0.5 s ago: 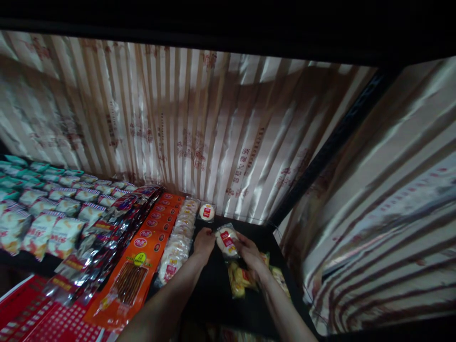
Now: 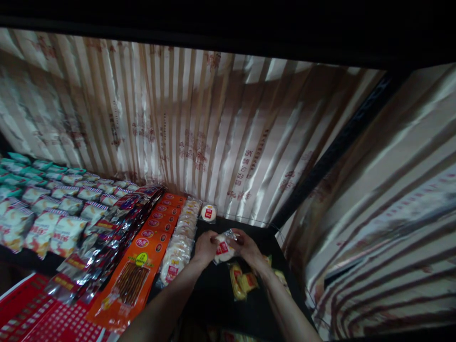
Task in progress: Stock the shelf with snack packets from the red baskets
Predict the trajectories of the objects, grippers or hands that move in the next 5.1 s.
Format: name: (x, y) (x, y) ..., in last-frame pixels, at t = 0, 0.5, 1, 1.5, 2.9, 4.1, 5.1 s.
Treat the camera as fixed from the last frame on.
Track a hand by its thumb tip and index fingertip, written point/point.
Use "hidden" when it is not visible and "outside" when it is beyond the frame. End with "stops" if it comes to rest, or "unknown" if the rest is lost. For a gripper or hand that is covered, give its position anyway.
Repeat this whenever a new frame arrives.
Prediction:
round white rice cracker packet with red label: (224, 246) (218, 229) (210, 218) (208, 216) (209, 217) (209, 217) hidden
round white rice cracker packet with red label: hidden hidden (239, 239) (239, 239) (232, 240) (211, 227) (207, 221)
left hand: (215, 242)/(220, 238) (209, 233)/(208, 223) (210, 237)/(210, 222) (209, 235)/(209, 222) (223, 236)/(222, 232) (214, 249)/(212, 231) (212, 244)/(209, 229)
right hand: (228, 240)/(229, 233) (224, 232)/(224, 233) (216, 219)/(216, 217) (216, 217)/(216, 215) (231, 247)/(229, 236) (213, 225)/(213, 225) (210, 221)/(214, 213)

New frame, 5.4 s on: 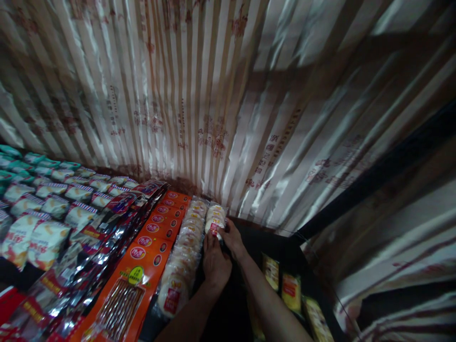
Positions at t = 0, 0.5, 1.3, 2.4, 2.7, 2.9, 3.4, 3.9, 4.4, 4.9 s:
round white rice cracker packet with red label: hidden hidden hidden hidden hidden outside outside (220, 258) (215, 241) (214, 235)
left hand: (222, 257)/(217, 235) (220, 255)/(215, 234) outside unknown
right hand: (218, 227)/(222, 218) (217, 225)/(219, 217) (262, 341)/(254, 316) outside outside outside outside/(241, 334) (231, 260)/(228, 258) (224, 243)/(221, 241) (221, 241)/(223, 232)

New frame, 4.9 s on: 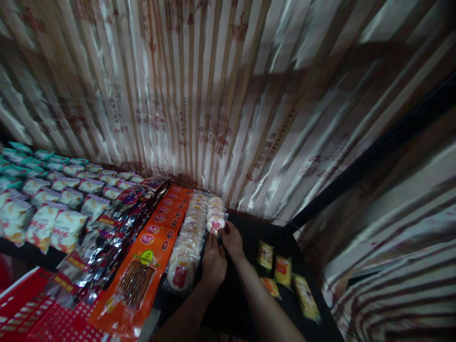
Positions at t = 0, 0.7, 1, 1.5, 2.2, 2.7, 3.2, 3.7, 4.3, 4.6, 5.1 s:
round white rice cracker packet with red label: hidden hidden hidden hidden outside outside (224, 285) (218, 248) (216, 233) stops
left hand: (218, 249)/(214, 234) (226, 317)/(232, 299) outside outside outside (212, 330)/(211, 311) (210, 281)/(209, 263) (218, 282)/(220, 254) (215, 268)/(216, 244) (215, 265)/(216, 242) (214, 260)/(216, 241)
right hand: (223, 229)/(224, 222) (230, 287)/(222, 275) outside outside outside outside (232, 287)/(231, 280) (226, 253)/(223, 253) (223, 240)/(222, 238) (223, 239)/(223, 235) (223, 237)/(224, 230)

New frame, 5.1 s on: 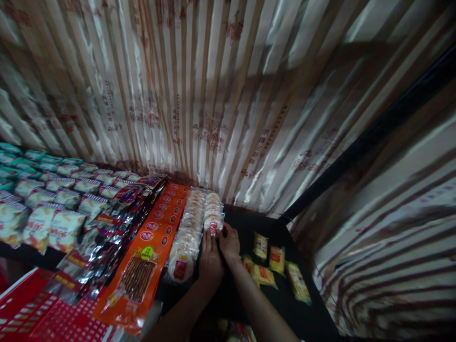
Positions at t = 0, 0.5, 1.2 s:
left hand: (212, 253)/(214, 235) (221, 279)/(227, 272) outside
right hand: (221, 231)/(221, 224) (229, 273)/(224, 260) outside

